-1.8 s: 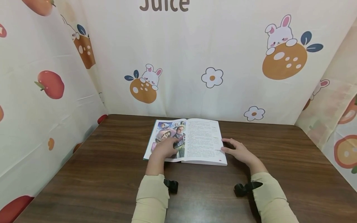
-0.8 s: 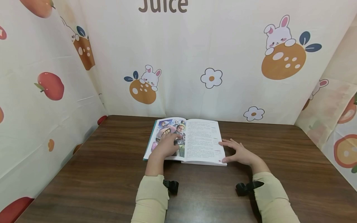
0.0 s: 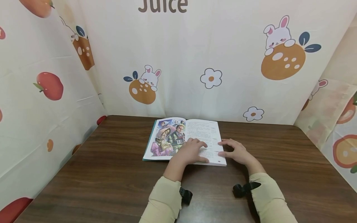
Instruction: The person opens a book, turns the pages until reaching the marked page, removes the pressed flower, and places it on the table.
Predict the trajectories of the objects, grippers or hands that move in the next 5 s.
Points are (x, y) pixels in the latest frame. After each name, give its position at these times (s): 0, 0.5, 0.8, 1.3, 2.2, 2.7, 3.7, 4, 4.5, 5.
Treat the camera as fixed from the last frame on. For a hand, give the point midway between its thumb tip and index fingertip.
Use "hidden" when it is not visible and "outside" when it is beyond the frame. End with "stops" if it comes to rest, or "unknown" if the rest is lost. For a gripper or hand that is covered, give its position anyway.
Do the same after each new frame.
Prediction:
left hand: (207, 154) (208, 159) (208, 155) (204, 147) (166, 127) (154, 134) (148, 150) stops
right hand: (220, 150) (219, 151) (219, 147) (226, 137) (223, 141) (223, 142) unknown

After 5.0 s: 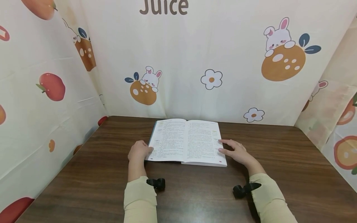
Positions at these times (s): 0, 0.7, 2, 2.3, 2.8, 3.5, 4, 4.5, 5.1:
left hand: (149, 151) (174, 139) (208, 153) (208, 156) (208, 154) (202, 141) (185, 131) (169, 128) (158, 133)
right hand: (220, 146) (221, 155) (220, 147) (220, 146) (222, 142) (227, 135) (226, 137) stops

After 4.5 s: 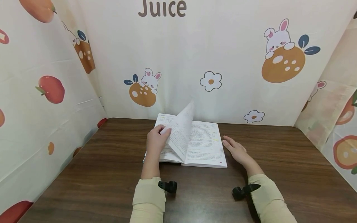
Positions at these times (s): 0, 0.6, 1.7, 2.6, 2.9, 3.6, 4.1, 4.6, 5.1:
left hand: (169, 129) (158, 135) (151, 149) (181, 150) (181, 150) (183, 148) (183, 145) (184, 143) (188, 143)
right hand: (225, 139) (224, 140) (223, 143) (223, 143) (223, 144) (221, 150) (221, 155) stops

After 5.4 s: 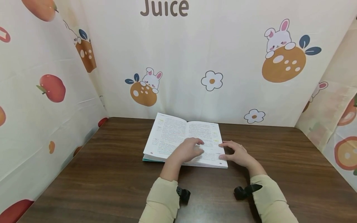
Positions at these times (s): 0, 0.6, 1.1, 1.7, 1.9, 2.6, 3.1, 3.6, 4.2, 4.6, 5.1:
left hand: (203, 149) (208, 160) (208, 158) (210, 158) (210, 155) (180, 129) (159, 130) (151, 138) (148, 150) (153, 146) (183, 146)
right hand: (221, 152) (219, 151) (220, 149) (222, 141) (223, 138) (225, 139) (223, 142) stops

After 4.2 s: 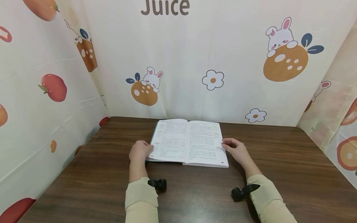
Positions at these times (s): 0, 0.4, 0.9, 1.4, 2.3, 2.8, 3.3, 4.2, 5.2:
left hand: (149, 150) (154, 145) (184, 145) (183, 144) (185, 143) (186, 141) (190, 141) (199, 144) (211, 154)
right hand: (223, 144) (223, 144) (223, 144) (223, 144) (222, 153) (222, 155) (220, 155) (221, 157) (221, 153)

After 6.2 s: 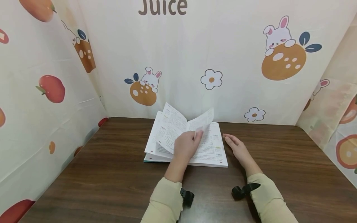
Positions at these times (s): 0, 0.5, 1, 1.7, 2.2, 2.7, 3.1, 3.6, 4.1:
left hand: (198, 139) (172, 128) (155, 138) (149, 153) (150, 155) (164, 142) (186, 145) (183, 145) (187, 144)
right hand: (226, 136) (225, 138) (223, 140) (222, 143) stops

